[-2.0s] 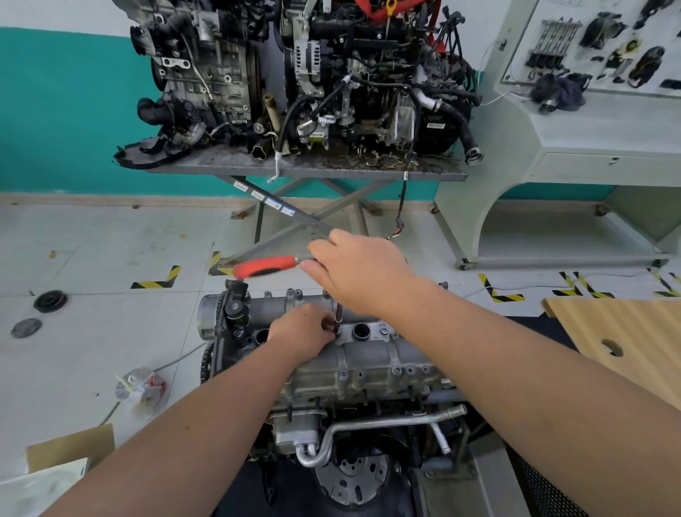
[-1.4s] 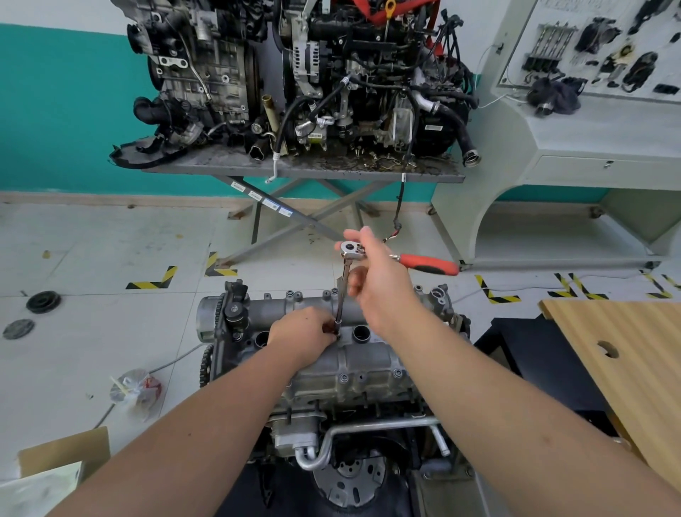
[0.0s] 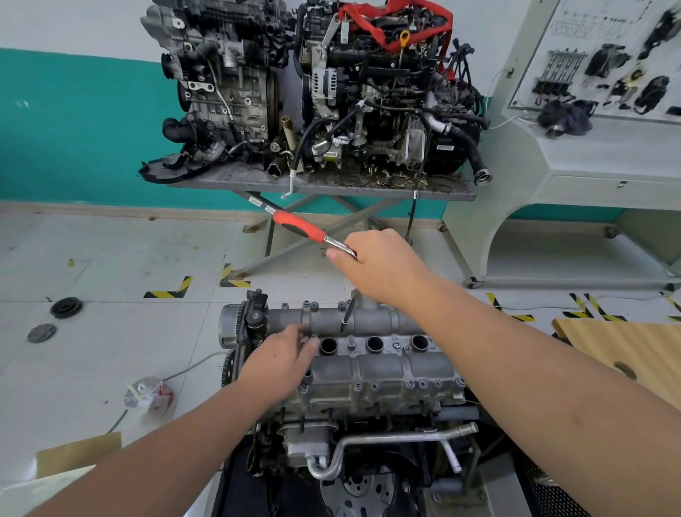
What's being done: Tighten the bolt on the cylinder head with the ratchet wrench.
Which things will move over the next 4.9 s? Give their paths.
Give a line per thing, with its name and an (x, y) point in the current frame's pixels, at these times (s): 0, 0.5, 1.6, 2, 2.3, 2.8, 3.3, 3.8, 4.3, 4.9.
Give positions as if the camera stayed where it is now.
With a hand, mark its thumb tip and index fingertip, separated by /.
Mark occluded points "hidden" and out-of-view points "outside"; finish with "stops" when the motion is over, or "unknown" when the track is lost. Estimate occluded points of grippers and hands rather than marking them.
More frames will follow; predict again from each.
red-handled ratchet wrench: (314, 232) (280, 243) (273, 249) (272, 254) (270, 256) (271, 245) (269, 257) (271, 253) (265, 257) (246, 266)
chrome extension bar: (351, 306) (314, 313) (309, 316) (312, 319) (312, 319) (310, 309) (311, 319) (312, 317) (309, 320) (303, 316)
small bit socket: (345, 321) (303, 334) (301, 333) (305, 334) (305, 334) (302, 327) (305, 334) (305, 333) (305, 334) hidden
left hand: (320, 343)/(305, 324) (333, 373)/(284, 319) (331, 369)/(293, 327) (332, 371)/(293, 329) (331, 371)/(292, 329) (331, 371)/(292, 329) (330, 371)/(293, 331) (331, 372)/(294, 332) (331, 371)/(297, 330) (310, 327)/(295, 345)
right hand: (330, 247)/(356, 267) (297, 257)/(320, 280) (291, 263)/(318, 282) (291, 265)/(317, 283) (289, 268)/(316, 283) (290, 259)/(316, 276) (289, 268)/(317, 283) (291, 263)/(317, 277) (285, 267)/(312, 280) (266, 271)/(296, 281)

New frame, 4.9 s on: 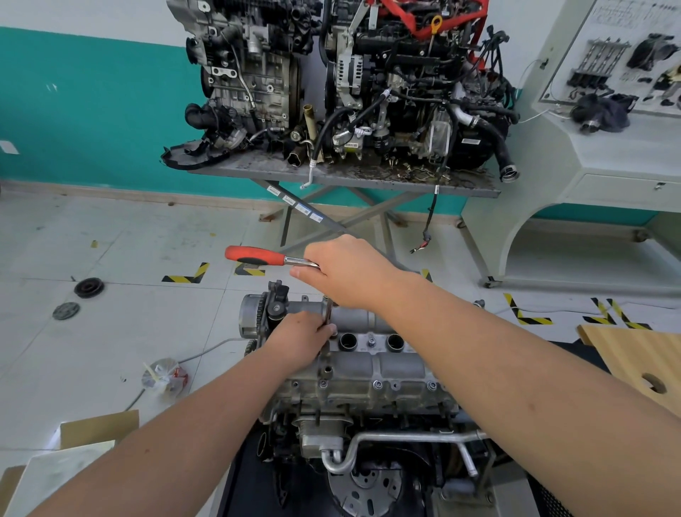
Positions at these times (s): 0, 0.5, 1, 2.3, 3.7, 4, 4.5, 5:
red-handled ratchet wrench: (272, 258) (275, 260) (287, 239) (244, 279) (370, 272) (267, 258) (372, 255) (277, 243)
chrome extension bar: (327, 311) (328, 313) (334, 299) (324, 315) (325, 287) (331, 313) (320, 300) (331, 309)
left hand: (331, 322)/(315, 340) (333, 325)/(311, 342) (340, 310)/(316, 332) (333, 318)/(315, 340) (330, 308)/(325, 337) (330, 308)/(322, 336) (310, 287)/(330, 314) (287, 289)/(318, 303)
right hand: (292, 265)/(323, 276) (296, 266)/(325, 276) (304, 251)/(333, 264) (270, 277)/(294, 277) (325, 246)/(313, 241) (296, 257)/(308, 251) (316, 245)/(328, 247) (301, 246)/(318, 248)

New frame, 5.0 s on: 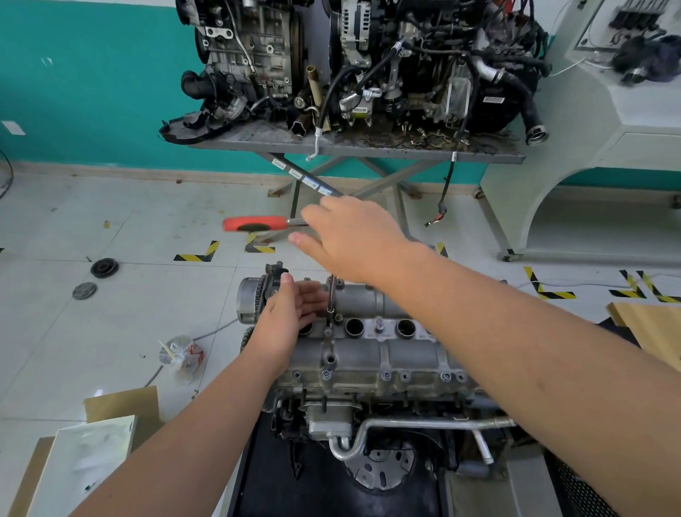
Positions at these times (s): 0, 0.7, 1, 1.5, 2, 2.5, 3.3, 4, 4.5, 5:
red-handled ratchet wrench: (268, 223) (368, 262) (319, 296) (400, 242) (462, 246) (500, 340) outside outside outside outside
chrome extension bar: (332, 296) (345, 290) (351, 287) (360, 283) (389, 250) (413, 273) (521, 258) outside outside outside
small bit socket: (330, 319) (338, 314) (342, 313) (347, 310) hidden hidden hidden hidden hidden hidden
left hand: (285, 272)/(320, 287) (290, 277)/(326, 288) (311, 289)/(321, 311) (343, 314)/(346, 308) (381, 269)/(353, 298) (397, 280)/(359, 293) (531, 290)/(499, 312) outside outside outside
right hand: (296, 225)/(316, 227) (298, 238)/(286, 229) (295, 248)/(294, 255) (384, 202)/(367, 210) (415, 217)/(405, 191) (463, 246)/(435, 263) (640, 255)/(636, 259) outside outside outside

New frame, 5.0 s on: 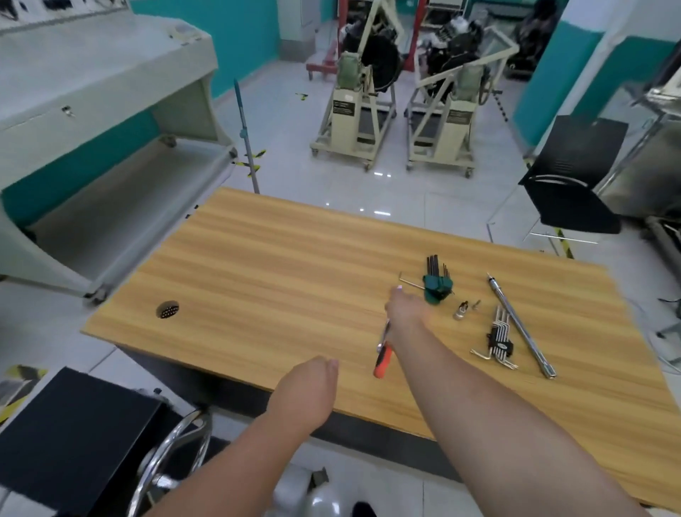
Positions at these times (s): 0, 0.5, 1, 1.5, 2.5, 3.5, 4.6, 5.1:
red-handled ratchet wrench: (384, 354) (431, 362) (445, 371) (451, 369) (442, 318) (462, 325) stops
chrome extension bar: (383, 337) (398, 359) (405, 360) (406, 356) (408, 357) (408, 357) (409, 361) (346, 310)
small bit socket: hidden (347, 359) (368, 368) (372, 366) (374, 362) hidden (345, 340) (345, 340)
small chrome socket: (476, 305) (476, 305) (476, 305) (476, 305) (476, 305) hidden (469, 289) (399, 297)
left hand: (325, 353)/(325, 379) (354, 350)/(354, 362) (372, 357)/(371, 368) (379, 354)/(377, 366) (380, 351)/(382, 351) (409, 347)/(398, 347) (410, 375)/(408, 377) (363, 318)/(363, 321)
right hand: (391, 295)/(386, 303) (404, 332)/(403, 335) (404, 335)/(412, 341) (407, 332)/(418, 340) (435, 336)/(432, 334) (480, 300)/(474, 296) (476, 288)/(471, 296) (401, 302)/(400, 300)

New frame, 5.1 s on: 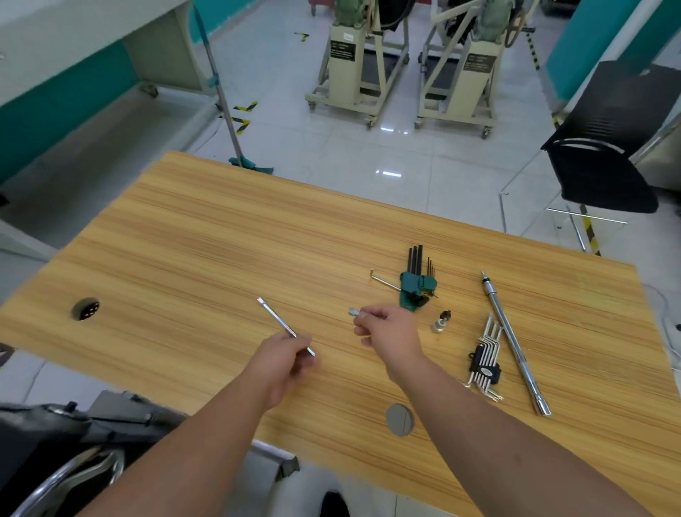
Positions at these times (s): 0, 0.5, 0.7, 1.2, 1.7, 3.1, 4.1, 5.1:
red-handled ratchet wrench: (421, 370) (421, 370) hidden hidden hidden (344, 355) hidden hidden
chrome extension bar: (285, 326) (219, 304) (178, 310) (174, 315) (168, 326) (195, 314) hidden hidden
small chrome socket: (354, 312) (273, 320) (264, 309) (253, 321) (247, 330) hidden hidden hidden
left hand: (306, 338)/(305, 341) (254, 297)/(251, 301) (219, 298)/(216, 303) (213, 305)/(212, 311) (218, 315)/(216, 320) (189, 328)/(191, 379) unknown
right hand: (357, 319)/(354, 316) (286, 327)/(278, 323) (278, 317)/(273, 312) (269, 326)/(259, 325) (260, 334)/(254, 331) (306, 309)/(302, 322) unknown

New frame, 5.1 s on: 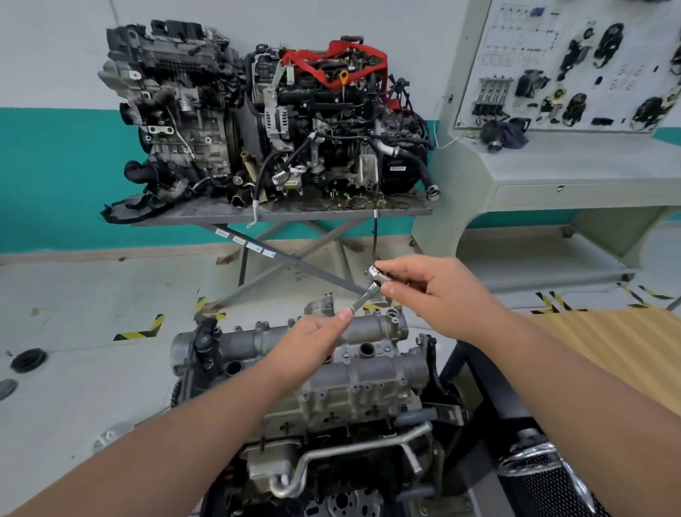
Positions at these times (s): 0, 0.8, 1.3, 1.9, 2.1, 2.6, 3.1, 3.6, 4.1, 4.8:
red-handled ratchet wrench: (383, 277) (341, 265) (336, 261) (306, 253) (334, 240) (305, 229) (299, 239) (302, 258) (299, 261) (289, 262)
chrome extension bar: (362, 300) (319, 285) (311, 291) (289, 288) (285, 277) (297, 301) (293, 310) (296, 327) stops
small chrome socket: hidden hidden hidden hidden hidden hidden (285, 330) (289, 345) stops
left hand: (352, 309)/(319, 345) (310, 299)/(282, 333) (308, 297)/(290, 327) (288, 295)/(274, 325) (289, 279)/(278, 315) (292, 298)/(305, 320) (263, 329)/(272, 345) (265, 341)/(274, 349) (268, 344)/(276, 349) (271, 347)/(277, 350)
right hand: (380, 284)/(364, 265) (341, 273)/(327, 252) (344, 267)/(324, 245) (321, 263)/(309, 251) (307, 246)/(303, 271) (292, 241)/(289, 250) (305, 258)/(291, 265) (307, 279)/(298, 282) (305, 280)/(298, 285) (300, 282)/(293, 287)

